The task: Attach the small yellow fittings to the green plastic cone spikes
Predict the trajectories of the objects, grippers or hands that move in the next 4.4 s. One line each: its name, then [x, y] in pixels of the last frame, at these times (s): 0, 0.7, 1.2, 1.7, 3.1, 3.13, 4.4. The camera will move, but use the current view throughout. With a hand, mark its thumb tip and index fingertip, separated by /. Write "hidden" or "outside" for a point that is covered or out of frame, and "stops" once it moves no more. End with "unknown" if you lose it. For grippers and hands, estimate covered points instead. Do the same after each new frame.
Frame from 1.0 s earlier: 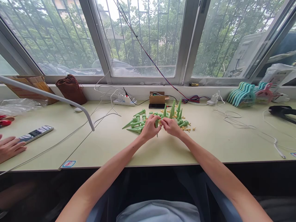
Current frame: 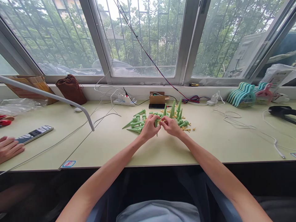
right hand: [160, 122]/[161, 124] [161, 121]/[166, 126] [161, 123]/[162, 126] [161, 122]/[165, 127] stops

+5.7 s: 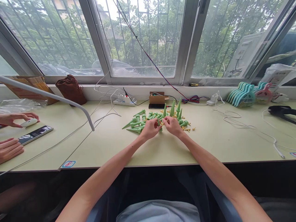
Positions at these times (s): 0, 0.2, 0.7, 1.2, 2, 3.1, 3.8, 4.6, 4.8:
green plastic cone spike: hidden hidden hidden hidden hidden [152, 121] [155, 126] [156, 127] [157, 127]
left hand: [162, 126]/[160, 126] [162, 128]/[158, 129] [164, 129]/[159, 129] [159, 130]/[160, 126] [153, 128]/[157, 124] [153, 117]/[155, 117] [155, 115]/[154, 118] [159, 121]/[157, 124] [160, 124]/[158, 123]
right hand: [163, 119]/[165, 124] [163, 119]/[164, 124] [159, 122]/[161, 124] [161, 121]/[166, 125] [162, 123]/[165, 125] [163, 123]/[161, 123] [160, 129]/[161, 133] [160, 128]/[160, 131] [161, 128]/[160, 130]

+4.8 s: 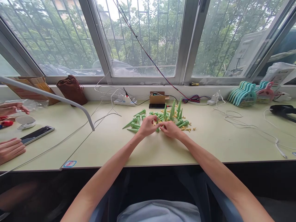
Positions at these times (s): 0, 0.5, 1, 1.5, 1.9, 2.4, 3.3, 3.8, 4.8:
left hand: [161, 123]/[158, 123] [153, 124]/[155, 124] [152, 128]/[154, 129] [152, 127]/[154, 129] [152, 127]/[153, 128] [151, 117]/[153, 118] [162, 122]/[163, 123] [162, 122]/[161, 121] [161, 120]/[162, 120]
right hand: [161, 127]/[160, 130] [161, 128]/[160, 130] [160, 129]/[159, 130] [160, 129]/[158, 129] [160, 130]/[158, 129] [160, 130]/[158, 129] [163, 119]/[164, 125] [162, 118]/[164, 126] [164, 115]/[165, 123]

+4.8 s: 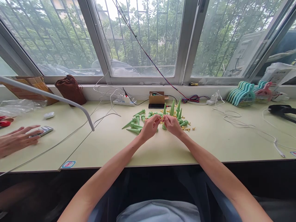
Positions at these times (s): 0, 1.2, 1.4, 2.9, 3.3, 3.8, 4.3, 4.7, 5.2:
green plastic cone spike: [156, 126] [156, 126] [156, 126] [155, 120] stops
left hand: [161, 120]/[161, 120] [155, 115]/[152, 110] [157, 117]/[154, 112] [157, 125]/[158, 122] [160, 123]/[158, 121] [162, 124]/[159, 122] [161, 120]/[156, 120] [161, 121]/[156, 121] [160, 119]/[157, 121]
right hand: [163, 115]/[165, 123] [162, 118]/[166, 123] [162, 118]/[166, 124] [162, 119]/[164, 124] [161, 119]/[164, 124] [161, 120]/[163, 124] [160, 120]/[162, 125] stops

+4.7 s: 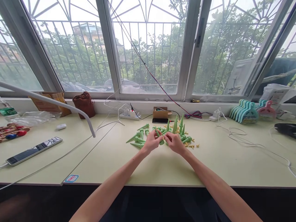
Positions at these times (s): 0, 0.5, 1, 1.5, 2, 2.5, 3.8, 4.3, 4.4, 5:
left hand: [165, 136]/[161, 135] [164, 133]/[161, 135] [165, 133]/[162, 135] [164, 134]/[163, 138] [159, 130]/[165, 137] [162, 131]/[161, 135] [161, 127]/[160, 133] [163, 130]/[162, 137] [163, 130]/[162, 136] [165, 136]/[164, 133]

